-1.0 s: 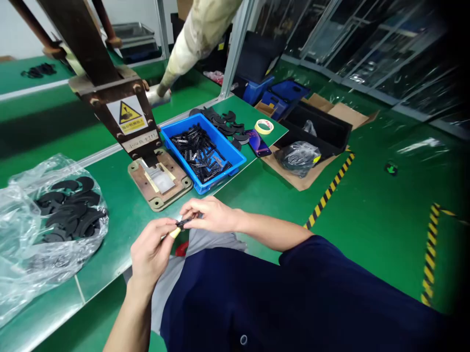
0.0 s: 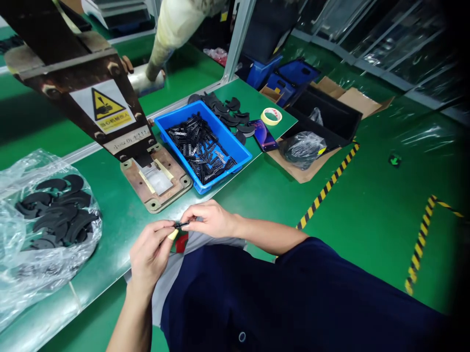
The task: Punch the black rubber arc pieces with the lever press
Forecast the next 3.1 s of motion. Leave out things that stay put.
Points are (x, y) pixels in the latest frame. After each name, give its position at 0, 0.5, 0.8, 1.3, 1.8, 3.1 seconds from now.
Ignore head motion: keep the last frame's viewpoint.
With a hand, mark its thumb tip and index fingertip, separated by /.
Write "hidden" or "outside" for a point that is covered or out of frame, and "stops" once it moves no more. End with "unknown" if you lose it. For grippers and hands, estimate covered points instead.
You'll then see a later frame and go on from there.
press lever with taped handle: (173, 29) (173, 29) (173, 29) (173, 29) (224, 119) (198, 145)
black rubber arc piece: (178, 225) (175, 213) (150, 186) (144, 173) (145, 175) (116, 185)
small black plastic clip: (189, 222) (191, 206) hidden hidden hidden hidden
left hand: (172, 233)/(175, 231) (168, 221)/(171, 219) (144, 192)/(147, 191) (140, 182)/(148, 177) (139, 184)/(149, 177) (118, 195)/(109, 192)
right hand: (183, 229)/(182, 225) (185, 214)/(181, 203) (199, 188)/(195, 183) (220, 123)/(215, 97) unknown

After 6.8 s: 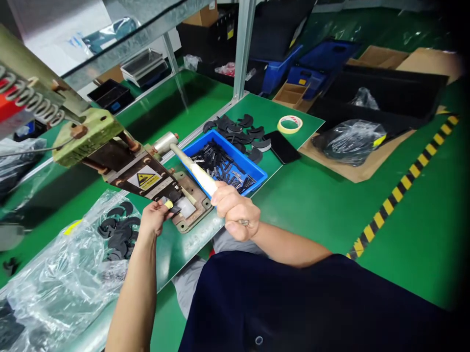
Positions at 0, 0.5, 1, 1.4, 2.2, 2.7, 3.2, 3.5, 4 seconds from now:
press lever with taped handle: (206, 182) (205, 179) (205, 182) (202, 179) (187, 131) stops
black rubber arc piece: hidden hidden hidden hidden (172, 224) (185, 244) (182, 256) (179, 259) (175, 258)
small black plastic clip: hidden hidden hidden hidden hidden hidden (168, 256) (162, 264) (159, 261)
black rubber arc piece: (172, 208) (175, 206) (176, 207) (175, 207) (159, 226) (171, 257) (172, 267) (169, 271) (164, 267)
left hand: (173, 206)/(166, 206) (173, 203)/(167, 203) (172, 204)/(170, 202) (173, 207)/(168, 207) (164, 237)/(158, 226) (158, 264)/(168, 259) (152, 284)/(161, 278) (150, 290)/(159, 283) (146, 284)/(154, 275)
right hand: (226, 224)/(228, 228) (227, 224)/(230, 227) (227, 225)/(231, 229) (227, 232)/(227, 229) (172, 222)/(180, 231) (168, 265)/(177, 262) (169, 258)/(162, 250) (165, 265)/(161, 265) (161, 262)/(157, 260)

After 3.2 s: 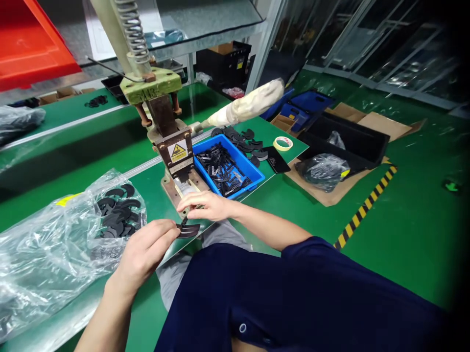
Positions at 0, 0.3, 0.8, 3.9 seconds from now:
small black plastic clip: (184, 221) (179, 226) (173, 227) hidden
black rubber arc piece: (189, 229) (186, 231) (179, 230) hidden
left hand: (170, 241)/(181, 234) (169, 244)/(180, 236) (162, 242)/(173, 233) (186, 240)/(194, 231)
right hand: (187, 221)/(178, 216) (183, 227)/(177, 229) (176, 226)/(170, 227) unknown

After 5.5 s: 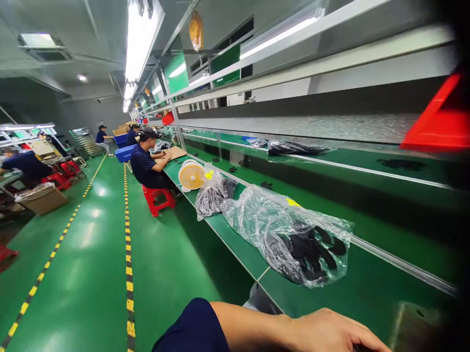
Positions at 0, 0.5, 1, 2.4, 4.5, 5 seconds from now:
left hand: outside (373, 348)/(379, 335) (375, 344)/outside outside (425, 336)/outside unknown

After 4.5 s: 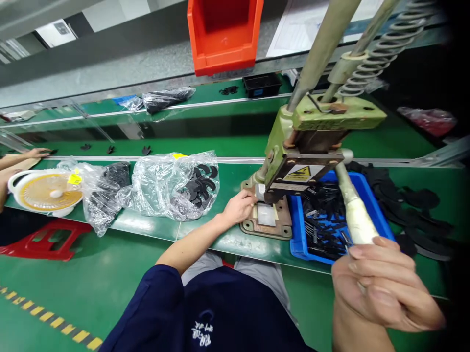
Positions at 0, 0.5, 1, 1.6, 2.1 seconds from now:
press lever with taped handle: (358, 220) (356, 219) (354, 218) (383, 216) (392, 218)
black rubber arc piece: hidden hidden (225, 194) (254, 206) (254, 207)

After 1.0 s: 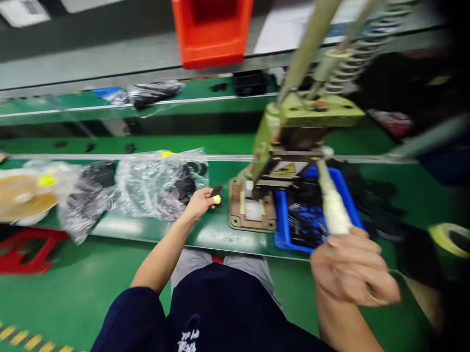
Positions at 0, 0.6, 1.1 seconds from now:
press lever with taped handle: (335, 210) (360, 208) (367, 209)
black rubber arc piece: (216, 192) (244, 203) (244, 203)
left hand: (224, 199)/(218, 196) (250, 198)/(242, 195) (249, 196)/(241, 194)
right hand: (345, 280)/(344, 280) (354, 268)/(342, 271) (358, 275)/(344, 275)

